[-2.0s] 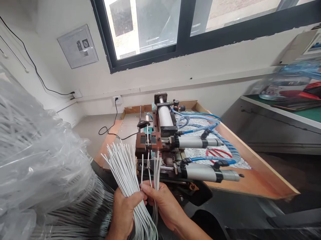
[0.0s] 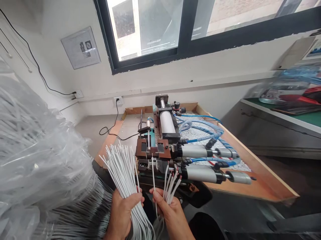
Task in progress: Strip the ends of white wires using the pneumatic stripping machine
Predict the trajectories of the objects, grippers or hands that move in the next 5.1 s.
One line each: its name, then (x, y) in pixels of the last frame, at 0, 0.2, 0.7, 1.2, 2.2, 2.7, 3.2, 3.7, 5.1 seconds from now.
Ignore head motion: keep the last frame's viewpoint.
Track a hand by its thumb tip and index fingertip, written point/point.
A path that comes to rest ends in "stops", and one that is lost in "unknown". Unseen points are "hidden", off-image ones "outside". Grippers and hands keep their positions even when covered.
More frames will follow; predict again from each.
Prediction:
large bundle of white wires: (127, 185) (127, 186) (125, 185) (125, 188) (122, 189) (121, 182) (127, 186) (125, 186) (126, 183)
small bunch of stripped white wires: (169, 193) (168, 189) (165, 195) (153, 229) (171, 194) (168, 184) hidden hidden hidden
small bunch of stripped white wires: hidden hidden hidden hidden hidden hidden hidden (151, 180) (163, 178)
left hand: (141, 193)/(138, 189) (141, 195)/(139, 191) (137, 190)/(136, 187) (137, 196)/(137, 193) (133, 193)/(131, 190) (134, 188)/(130, 186) (140, 193)/(136, 191) (141, 193)/(137, 192) (141, 188)/(137, 186)
right hand: (153, 191)/(149, 193) (154, 187)/(149, 189) (153, 198)/(148, 207) outside (158, 193)/(153, 197) (155, 182)/(149, 187) (166, 216)/(169, 224) (150, 180)/(147, 188) (150, 173)/(150, 179)

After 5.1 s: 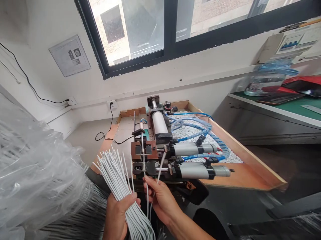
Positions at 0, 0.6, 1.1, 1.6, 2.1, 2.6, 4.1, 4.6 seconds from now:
large bundle of white wires: (121, 189) (121, 189) (125, 190) (123, 190) (127, 192) (122, 190) (125, 193) (125, 193)
small bunch of stripped white wires: (157, 180) (160, 183) (153, 185) (162, 183) (156, 189) (160, 182) (160, 190) (152, 186)
left hand: (136, 193)/(133, 191) (136, 193)/(133, 192) (141, 196)/(139, 192) (137, 197)/(135, 192) (141, 202)/(138, 193) (135, 195)/(131, 193) (138, 200)/(136, 195) (139, 200)/(136, 195)
right hand: (145, 176)/(145, 183) (146, 179)/(144, 183) (138, 184)/(136, 190) (145, 181)/(145, 188) (141, 189)/(140, 196) (147, 176)/(147, 186) (144, 185)/(142, 189) (139, 186)/(138, 193)

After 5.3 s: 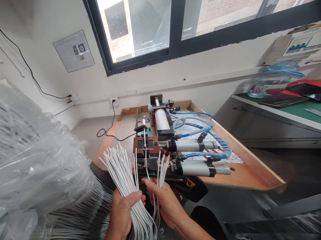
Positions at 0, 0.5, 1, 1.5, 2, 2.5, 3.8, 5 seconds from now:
large bundle of white wires: (127, 185) (124, 184) (128, 185) (124, 183) (119, 185) (117, 192) (127, 194) (131, 198)
small bunch of stripped white wires: (160, 180) (162, 181) (154, 180) (161, 178) (162, 189) (165, 238) outside outside
left hand: (141, 191)/(139, 186) (138, 189)/(135, 187) (142, 190)/(140, 186) (137, 188)/(136, 185) (133, 187)/(133, 185) (131, 201)/(133, 199) (140, 204)/(140, 200) (143, 208)/(141, 206)
right hand: (145, 181)/(144, 186) (148, 179)/(149, 187) (142, 181)/(142, 190) (148, 173)/(147, 179) (150, 190)/(148, 200) outside outside outside

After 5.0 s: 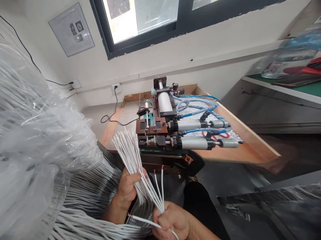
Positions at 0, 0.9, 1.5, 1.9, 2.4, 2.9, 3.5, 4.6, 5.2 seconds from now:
large bundle of white wires: (134, 165) (134, 164) (135, 164) (125, 161) (127, 163) (132, 165) (126, 159) (129, 155) (130, 153)
small bunch of stripped white wires: (157, 199) (153, 205) (147, 211) (150, 212) (185, 180) (181, 165) stops
small bunch of stripped white wires: hidden hidden hidden hidden hidden hidden (149, 154) (164, 149) (163, 148)
left hand: (144, 172)/(143, 172) (148, 181)/(145, 175) (145, 180)/(146, 175) (137, 168)/(136, 167) (135, 165)/(133, 163) (141, 168)/(139, 167) (138, 162)/(136, 161) (140, 158)/(136, 157) (141, 157)/(137, 157)
right hand: (161, 227)/(161, 236) (160, 234)/outside outside outside (183, 175)/(190, 170) (142, 181)/(132, 177) (149, 153)/(144, 157) (149, 149)/(150, 159) (148, 147)/(149, 156)

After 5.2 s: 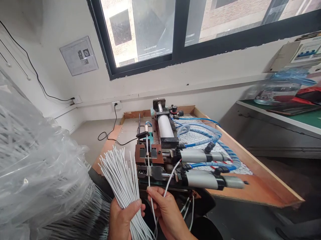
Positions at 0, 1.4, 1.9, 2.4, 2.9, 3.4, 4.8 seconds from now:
left hand: (140, 199)/(135, 196) (140, 196)/(138, 194) (141, 196)/(136, 189) (140, 197)/(137, 195) (139, 192)/(135, 190) (148, 204)/(144, 194) (141, 200)/(136, 195)
right hand: (149, 186)/(150, 198) (150, 185)/(150, 193) (149, 182)/(147, 188) (149, 189)/(145, 190) (151, 180)/(149, 181) (148, 186)/(145, 190) (150, 183)/(147, 188)

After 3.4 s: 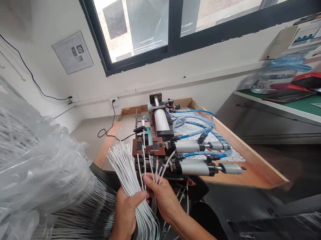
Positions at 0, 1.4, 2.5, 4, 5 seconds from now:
small bunch of stripped white wires: (157, 177) (160, 175) (157, 183) (166, 184) (166, 184)
left hand: (146, 191)/(142, 183) (139, 188)/(134, 184) (143, 197)/(140, 190) (140, 193)/(137, 191) (139, 191)/(136, 190)
right hand: (144, 175)/(143, 180) (147, 173)/(144, 177) (143, 185)/(143, 192) (150, 182)/(150, 189) (150, 181)/(149, 184)

